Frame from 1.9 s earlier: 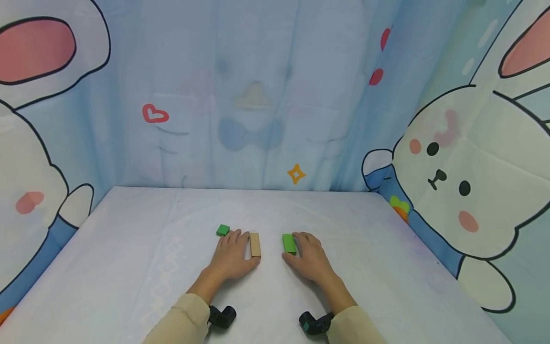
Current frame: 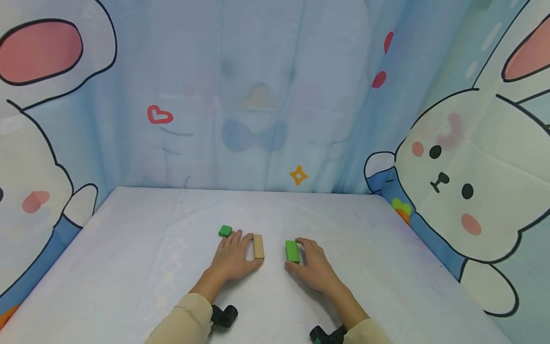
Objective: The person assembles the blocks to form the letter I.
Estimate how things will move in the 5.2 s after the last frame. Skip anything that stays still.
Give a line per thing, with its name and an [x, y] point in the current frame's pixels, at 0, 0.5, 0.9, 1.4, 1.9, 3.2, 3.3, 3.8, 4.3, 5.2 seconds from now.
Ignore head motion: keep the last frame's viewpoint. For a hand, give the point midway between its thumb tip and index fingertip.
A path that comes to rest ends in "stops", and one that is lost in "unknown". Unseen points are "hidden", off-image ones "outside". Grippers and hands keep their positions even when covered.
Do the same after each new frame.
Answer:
light green rectangular block: [292, 251] [291, 255] [289, 258] [288, 263] [287, 269] [281, 282] [281, 284] [278, 288] [277, 293] [271, 302]
right hand: [307, 248] [304, 252] [303, 254] [301, 260] [299, 266] [294, 279] [293, 280] [290, 286] [288, 292] [282, 301]

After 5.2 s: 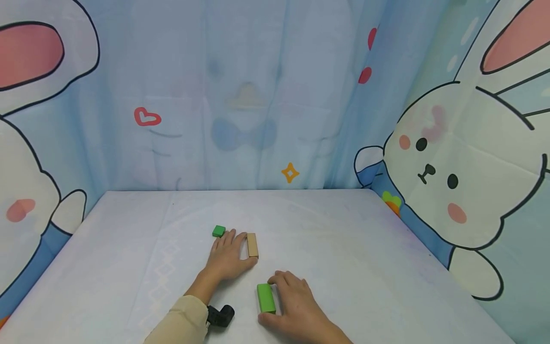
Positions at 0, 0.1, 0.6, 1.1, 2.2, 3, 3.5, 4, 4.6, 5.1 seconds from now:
long natural wood block: [253, 246] [253, 246] [253, 246] [253, 246] [250, 247] [251, 251] [251, 251] [251, 253] [253, 257] [253, 261]

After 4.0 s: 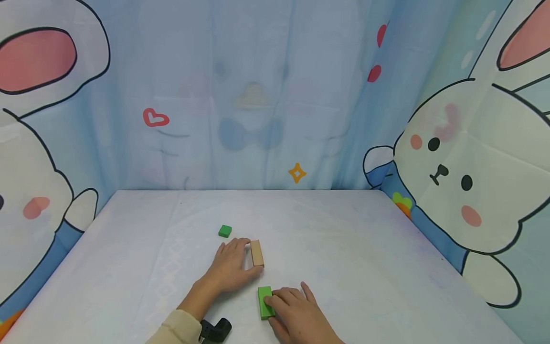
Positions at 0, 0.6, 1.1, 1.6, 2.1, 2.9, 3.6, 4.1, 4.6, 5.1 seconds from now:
long natural wood block: [257, 253] [258, 257] [259, 261] [260, 265] [260, 268] stops
left hand: [272, 250] [273, 253] [274, 256] [275, 261] [275, 262] [275, 263] [276, 264] [276, 264] [273, 262] [269, 254]
right hand: [282, 308] [281, 307] [280, 308] [281, 307] [281, 308] [280, 307] [281, 306] [280, 305] [280, 300] [280, 296]

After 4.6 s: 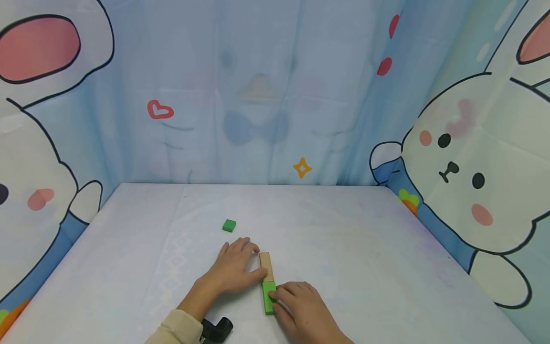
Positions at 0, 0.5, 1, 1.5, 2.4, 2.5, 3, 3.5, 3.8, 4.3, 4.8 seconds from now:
left hand: [278, 258] [274, 250] [257, 234] [239, 225] [239, 223] [240, 223] [246, 226] stops
right hand: [285, 296] [285, 293] [287, 282] [285, 275] [281, 276] stops

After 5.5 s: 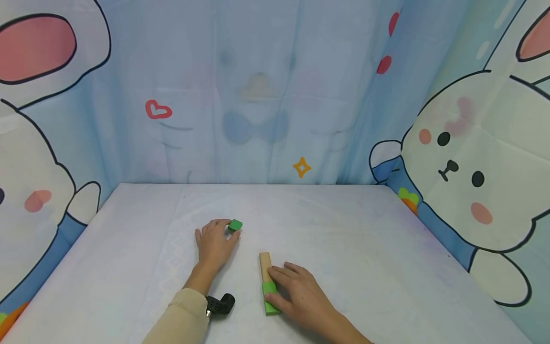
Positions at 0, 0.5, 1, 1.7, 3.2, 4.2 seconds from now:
small dark green square block: [235, 226] [239, 225] [243, 227] [254, 230] [262, 238] [262, 239]
left hand: [252, 225] [255, 225] [260, 227] [269, 229] [277, 235] [273, 232]

